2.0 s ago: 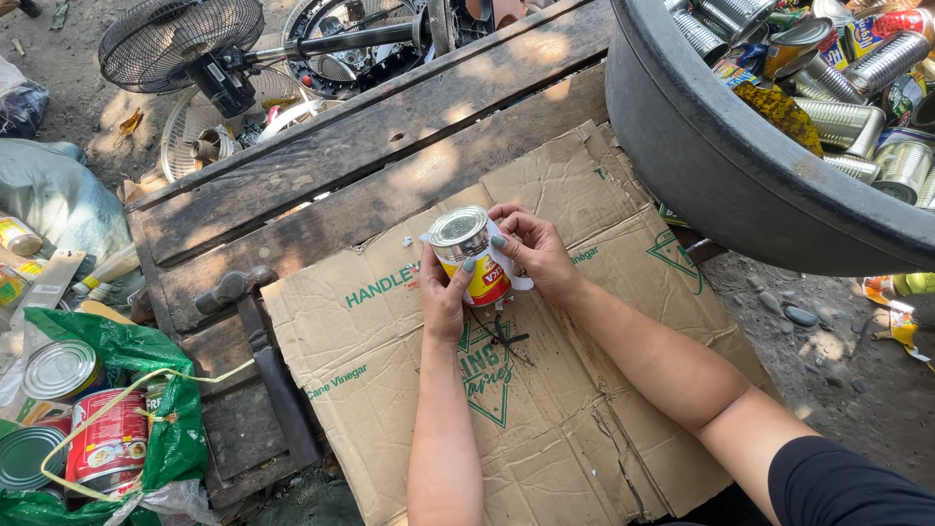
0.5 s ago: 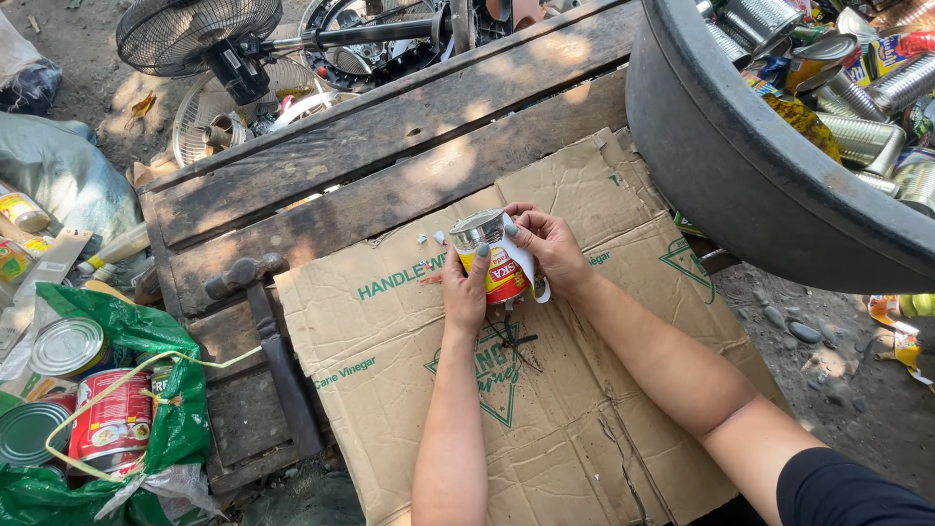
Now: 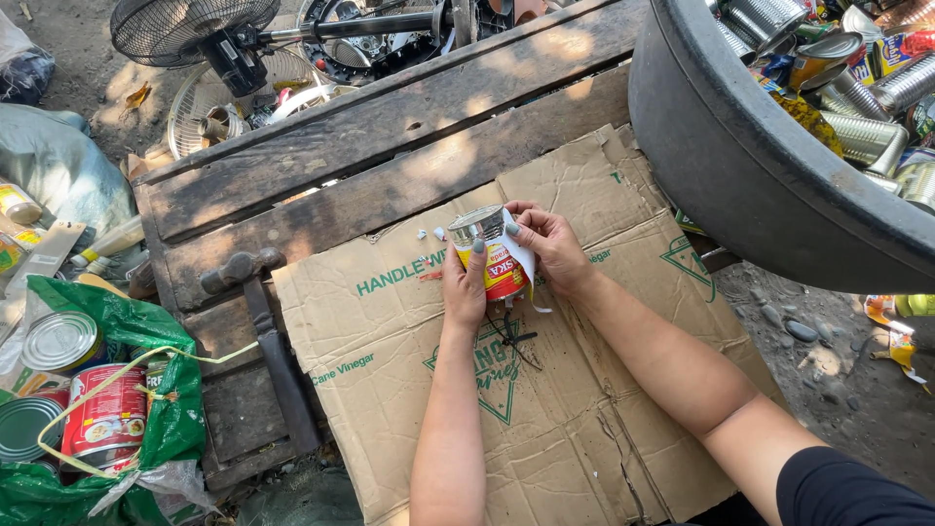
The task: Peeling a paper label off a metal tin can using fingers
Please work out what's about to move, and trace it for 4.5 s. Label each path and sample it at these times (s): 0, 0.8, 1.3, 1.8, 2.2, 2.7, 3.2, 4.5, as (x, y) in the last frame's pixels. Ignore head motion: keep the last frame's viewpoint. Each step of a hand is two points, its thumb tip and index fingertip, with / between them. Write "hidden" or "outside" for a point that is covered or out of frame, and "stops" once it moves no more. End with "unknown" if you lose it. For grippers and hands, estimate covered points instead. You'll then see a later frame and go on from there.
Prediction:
left hand: (480, 242)/(482, 231) (482, 243)/(474, 229) (476, 245)/(468, 228) (479, 238)/(452, 228) (491, 242)/(455, 222) (484, 242)/(473, 234) (474, 244)/(473, 234) (466, 244)/(461, 231)

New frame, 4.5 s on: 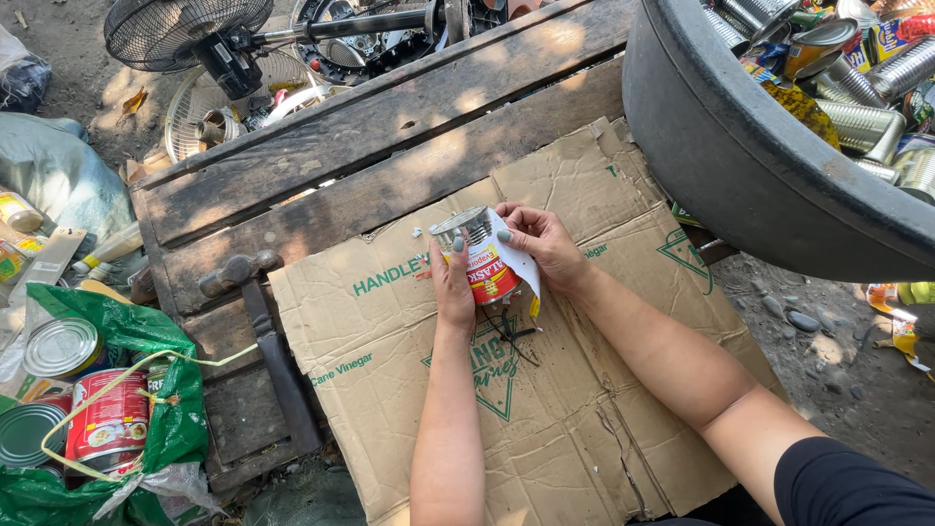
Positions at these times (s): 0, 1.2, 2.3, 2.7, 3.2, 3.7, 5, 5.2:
left hand: (458, 242)/(453, 230) (457, 244)/(459, 237) (466, 243)/(452, 229) (461, 244)/(456, 230) (481, 252)/(456, 226) (470, 235)/(431, 229) (456, 240)/(422, 235) (458, 242)/(423, 234)

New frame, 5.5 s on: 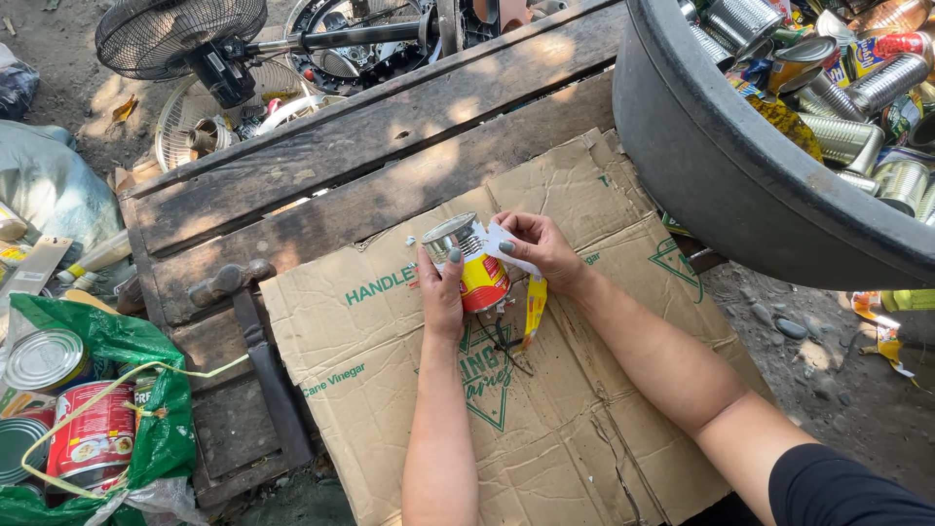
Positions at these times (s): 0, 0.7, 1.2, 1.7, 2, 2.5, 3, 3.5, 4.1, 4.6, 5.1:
torn strip of paper label: (527, 273) (523, 278) (520, 277) (519, 290) (522, 309) (514, 309) stops
left hand: (456, 250)/(439, 230) (445, 253)/(451, 238) (442, 252)/(452, 237) (472, 253)/(455, 232) (476, 255)/(454, 233) (476, 252)/(454, 232) (480, 250)/(456, 233) (489, 253)/(465, 239) (488, 252)/(462, 232) (489, 255)/(465, 236) (460, 245)/(461, 228)
right hand: (497, 247)/(507, 246) (491, 254)/(506, 253) (495, 248)/(505, 240) (496, 246)/(494, 220) (492, 245)/(489, 231) (493, 241)/(491, 230) (498, 233)/(497, 225) (501, 229)/(502, 226) (498, 232)/(497, 228) (505, 236)/(503, 233) (483, 247)/(488, 227)

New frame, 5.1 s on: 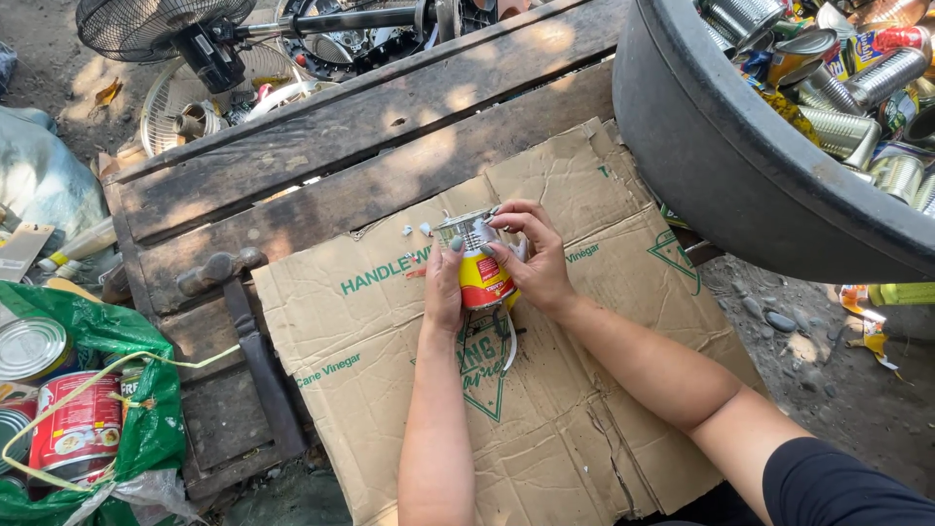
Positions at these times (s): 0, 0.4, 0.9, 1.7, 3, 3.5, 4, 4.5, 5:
torn strip of paper label: (510, 304) (510, 302) (510, 302) (510, 292) (532, 306) stops
left hand: (456, 240)/(457, 223) (468, 244)/(451, 218) (468, 244)/(452, 218) (439, 242)/(441, 214) (475, 241)/(456, 232) (482, 242)/(461, 239) (479, 234)/(465, 239) (477, 234)/(464, 240) (461, 235)/(456, 232)
right hand: (482, 243)/(487, 222) (484, 242)/(488, 223) (481, 242)/(490, 224) (484, 250)/(495, 220) (490, 232)/(483, 234) (493, 230)/(486, 233) (488, 235)/(486, 230) (492, 234)/(490, 229) (497, 230)/(494, 225)

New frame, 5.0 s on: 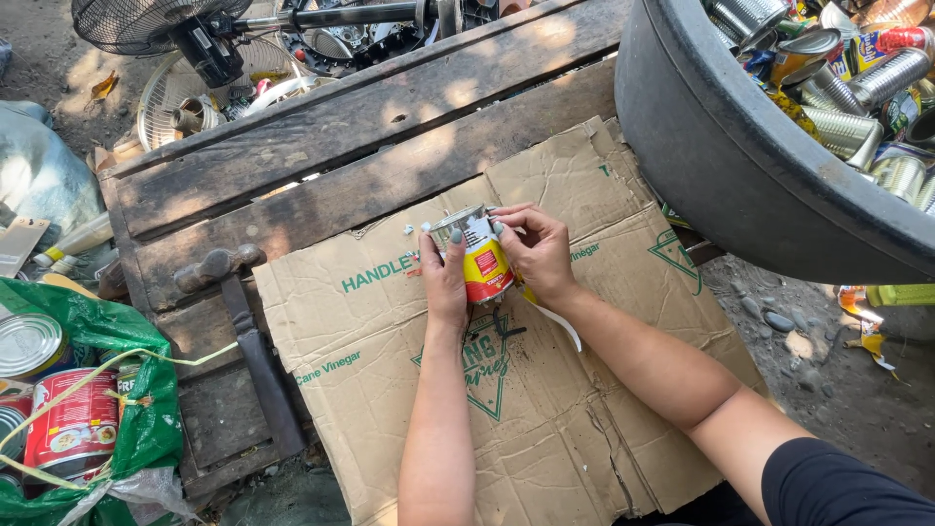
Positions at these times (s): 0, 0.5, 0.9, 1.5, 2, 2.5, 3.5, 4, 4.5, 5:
tin can with red and yellow label: (473, 256) (468, 254) (467, 256) (464, 242) (462, 240) (461, 248) (470, 245) (459, 245) (471, 242) (472, 241)
torn strip of paper label: (536, 304) (526, 288) (529, 289) (513, 296) (518, 295) (516, 296) hidden hidden hidden hidden
left hand: (459, 232)/(455, 228) (460, 240)/(440, 210) (427, 244)/(449, 229) (447, 244)/(439, 217) (422, 240)/(436, 219) (432, 241)/(442, 225) (450, 250)/(434, 211) (431, 241)/(421, 214) (476, 246)/(429, 207) (492, 249)/(436, 217)
right hand: (496, 227)/(492, 222) (490, 242)/(497, 241) (512, 219)/(514, 217) (505, 244)/(495, 200) (509, 233)/(494, 199) (507, 224)/(499, 193) (639, 325)/(618, 268) (471, 228)/(461, 191) (486, 226)/(469, 194) (494, 235)/(464, 199)

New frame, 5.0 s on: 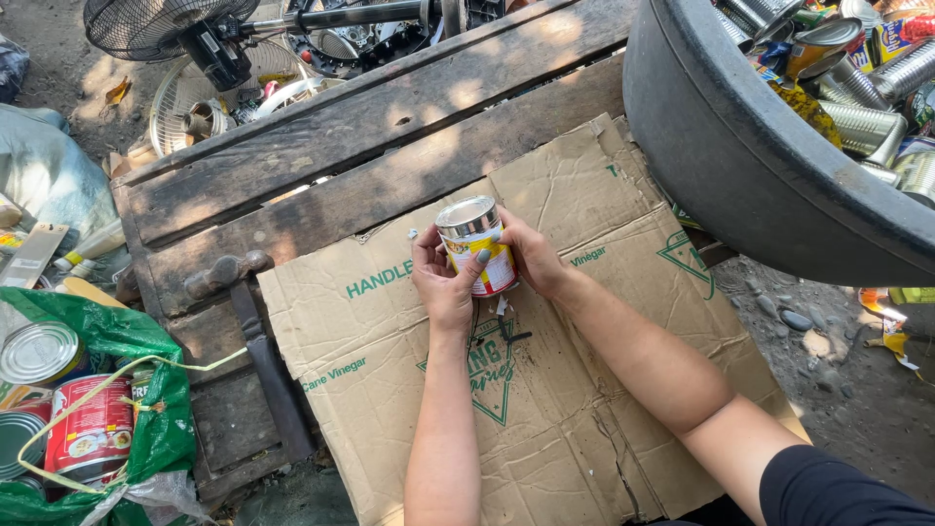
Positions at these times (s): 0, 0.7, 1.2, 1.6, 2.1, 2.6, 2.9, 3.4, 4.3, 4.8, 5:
left hand: (498, 254)/(442, 223) (499, 257)/(440, 226) (499, 257)/(443, 225) (489, 250)/(442, 223) (489, 248)/(444, 216) (486, 248)/(442, 219) (484, 246)/(441, 217) (476, 244)/(435, 218) (456, 242)/(426, 221) (482, 254)/(419, 220) (486, 255)/(422, 221)
right hand: (500, 241)/(470, 205) (493, 249)/(468, 211) (496, 252)/(473, 217) (494, 246)/(473, 205) (486, 224)/(491, 215) (492, 217)/(496, 225) (492, 218)/(498, 207) (489, 228)/(493, 232) (482, 245)/(484, 249) (480, 246)/(482, 208) (486, 244)/(486, 213)

